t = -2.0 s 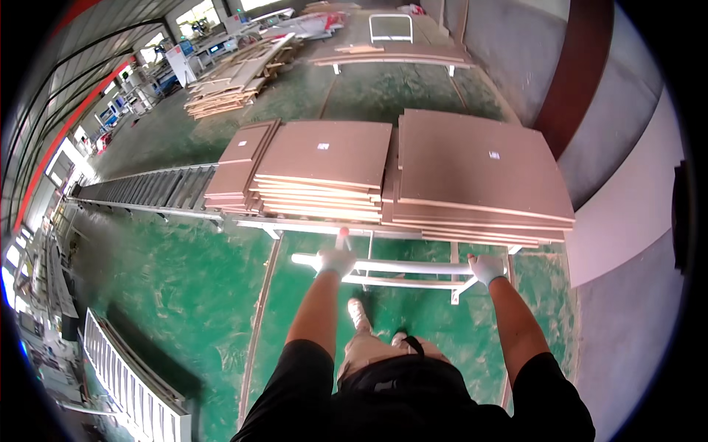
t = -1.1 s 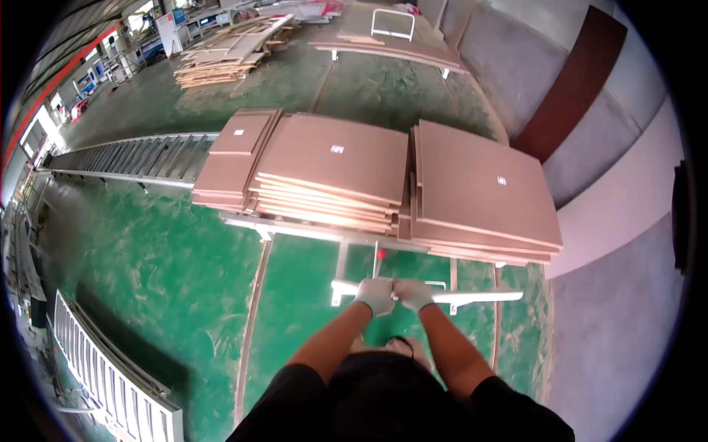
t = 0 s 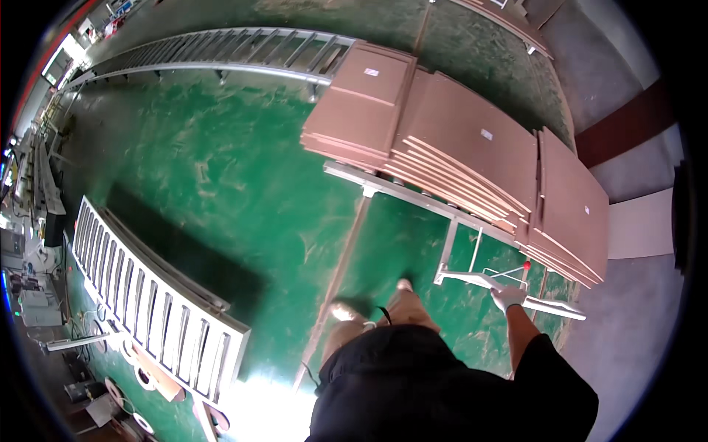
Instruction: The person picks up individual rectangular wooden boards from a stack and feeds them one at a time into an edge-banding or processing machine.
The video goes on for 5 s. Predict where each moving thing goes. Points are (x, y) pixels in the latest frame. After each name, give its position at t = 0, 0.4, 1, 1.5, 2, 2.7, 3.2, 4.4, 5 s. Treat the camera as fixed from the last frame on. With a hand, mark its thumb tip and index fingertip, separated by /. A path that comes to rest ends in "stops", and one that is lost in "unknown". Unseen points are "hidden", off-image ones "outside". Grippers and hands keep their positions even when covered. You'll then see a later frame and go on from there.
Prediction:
white metal rail cart with handle: (476, 245) (475, 234) (475, 234) (475, 234) (475, 234) (507, 225) (493, 237) (500, 243) (500, 231)
stacked load of brown boards: (465, 160) (446, 155) (446, 155) (446, 155) (446, 155) (442, 151) (446, 163) (462, 161) (462, 154)
small square brown board: (372, 74) (372, 74) (372, 74) (372, 74) (345, 103) (351, 84) (352, 100) (358, 105) (361, 101)
left hand: (329, 396)/(331, 395) (207, 265)/(210, 263) (170, 165)/(172, 171) (251, 67)/(255, 70) (333, 42)/(339, 47) (421, 103)/(435, 110) (431, 107)/(443, 114) (430, 110)/(446, 121) unknown
right hand: (498, 296)/(506, 294) (386, 241)/(392, 245) (299, 109)/(303, 114) (277, 143)/(270, 151) (327, 96)/(318, 103) (324, 82)/(310, 91) (333, 84)/(315, 92) (334, 93)/(316, 101) (335, 95)/(318, 103)

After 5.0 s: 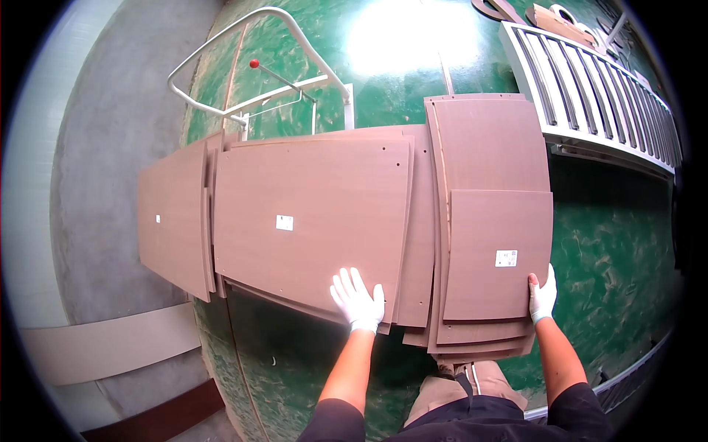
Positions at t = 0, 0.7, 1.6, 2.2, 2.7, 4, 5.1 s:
white metal rail cart with handle: (290, 105) (291, 117) (309, 80) (307, 42) (311, 27) (326, 16) outside
stacked load of brown boards: (326, 232) (328, 225) (373, 187) (344, 152) (351, 140) (348, 127) (374, 111)
small square brown board: (498, 255) (497, 254) (492, 208) (481, 134) (480, 108) (487, 98) (516, 71)
right hand: (531, 273)/(546, 262) (526, 269)/(540, 258) (506, 217)/(524, 219) (507, 169)/(529, 172) (500, 158)/(528, 167) (501, 144)/(531, 149) (533, 116)/(560, 122)

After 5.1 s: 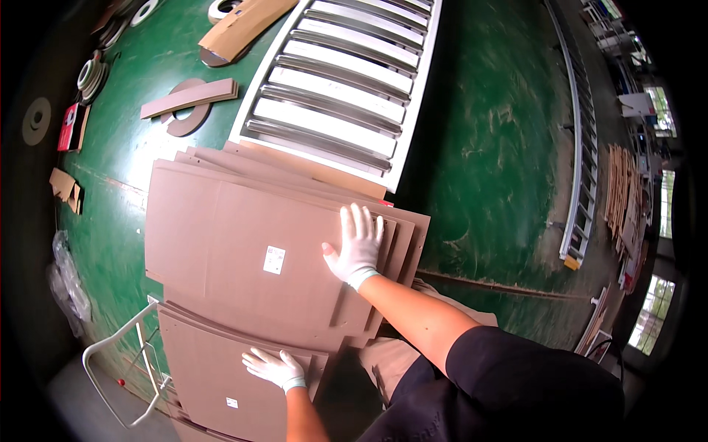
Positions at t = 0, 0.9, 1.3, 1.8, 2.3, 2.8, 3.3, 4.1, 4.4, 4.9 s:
stacked load of brown boards: (254, 337) (253, 284) (238, 275) (240, 243) (266, 212) (236, 340) (217, 330) outside stops
small square brown board: (277, 257) (300, 189) (324, 156) (315, 127) (298, 120) (332, 136) (330, 129) stops
left hand: (282, 349)/(251, 348) (300, 296)/(267, 291) (313, 266)/(280, 256) (308, 249)/(275, 239) (311, 241)/(275, 228) (330, 249)/(288, 242) (344, 232)/(296, 226) (515, 44)/(506, 52) outside outside
right hand: (329, 244)/(348, 207) (355, 159)/(368, 126) (371, 122)/(381, 93) (371, 95)/(386, 66) (374, 78)/(391, 48) (387, 77)/(396, 51) (552, 147)/(557, 125) (563, 40)/(556, 40) (590, 68)/(586, 73) (563, 33)/(563, 37)

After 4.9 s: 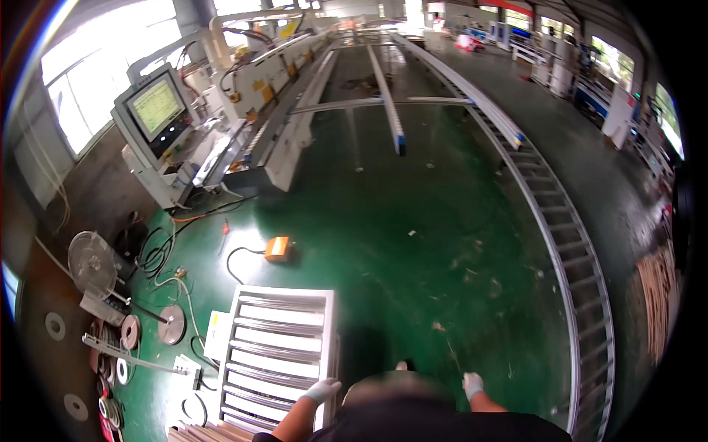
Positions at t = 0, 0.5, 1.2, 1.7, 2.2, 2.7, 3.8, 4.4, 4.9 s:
small square brown board: outside outside outside outside outside outside outside (234, 324) (233, 316)
left hand: (336, 382)/(333, 380) (326, 347)/(326, 354) (319, 308)/(326, 316) (286, 265)/(290, 272) (294, 276)/(302, 284) (270, 259)/(277, 267) (271, 288)/(278, 294) (263, 307)/(274, 315) (261, 294)/(273, 298)
right hand: (459, 379)/(462, 379) (413, 246)/(413, 247) (300, 167)/(299, 164) (247, 164)/(253, 163) stops

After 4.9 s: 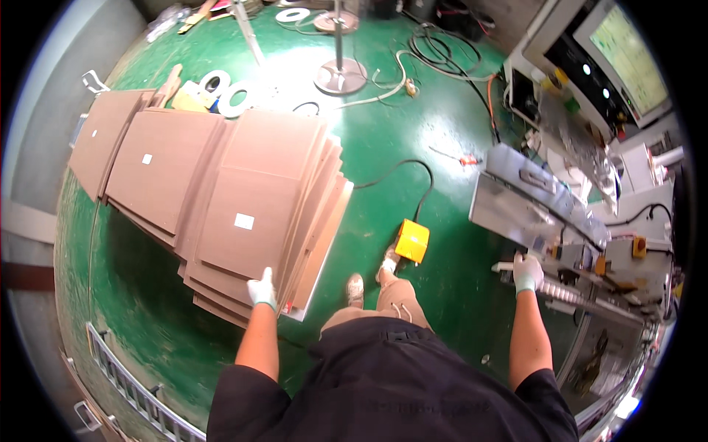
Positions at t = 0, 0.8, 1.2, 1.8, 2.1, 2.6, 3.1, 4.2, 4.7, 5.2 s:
small square brown board: (247, 223) (260, 251) (276, 250) (445, 294) (511, 296) (572, 303) (582, 277) (602, 290) (646, 331) (646, 331)
long brown board with groove: (274, 146) (274, 146) (274, 146) (274, 146) (274, 146) (274, 146) (274, 146) (274, 146) (274, 146) (223, 178)
left hand: (269, 267)/(266, 279) (289, 284)/(295, 277) (268, 298)/(271, 286) (289, 268)/(301, 255) (374, 250)/(376, 235) (389, 254)/(387, 253) (334, 264)/(333, 265) (463, 179)/(458, 186) (416, 230)/(406, 227) (229, 306)/(216, 316)
right hand: (520, 254)/(523, 261) (520, 251)/(522, 261) (498, 250)/(499, 252) (482, 331)/(465, 284) (473, 318)/(458, 305) (514, 328)/(507, 320) (523, 295)/(517, 295) (577, 323)/(575, 313) (571, 281)/(571, 279) (549, 260)/(549, 259)

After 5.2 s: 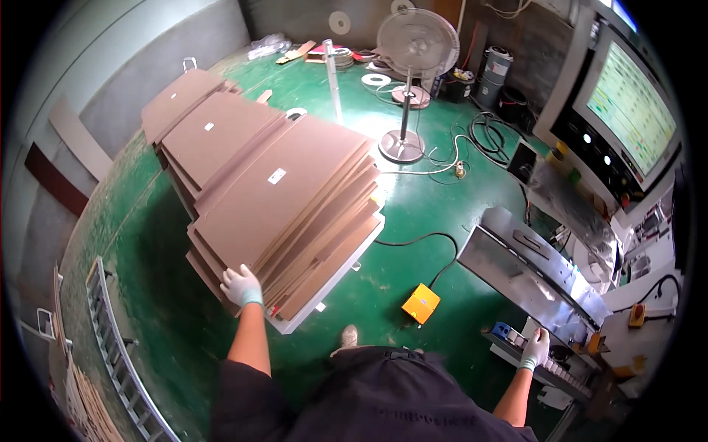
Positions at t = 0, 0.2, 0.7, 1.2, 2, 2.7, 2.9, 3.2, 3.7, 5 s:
long brown board with groove: (279, 190) (270, 195) (265, 193) (293, 208) (379, 238) (476, 296) (503, 305) (554, 333) (567, 350) (596, 384)
long brown board: hidden hidden hidden (246, 227) (246, 227) (246, 227) (246, 227) (246, 227) hidden (277, 200)
left hand: (243, 267)/(228, 272) (260, 281)/(242, 278) (257, 301)/(254, 284) (231, 303)/(230, 298) (338, 273)/(353, 273) (330, 241)/(345, 241) (375, 261)/(393, 263) (452, 322)/(469, 338) (486, 349)/(476, 361) (250, 294)/(262, 295)
right hand: (538, 327)/(538, 328) (502, 303)/(502, 300) (262, 274)/(278, 283) (341, 302)/(342, 308) (411, 320)/(408, 314) (508, 364)/(501, 354) (491, 339)/(474, 336) (514, 349)/(497, 349) (558, 386)/(554, 381) (506, 346)/(510, 348)

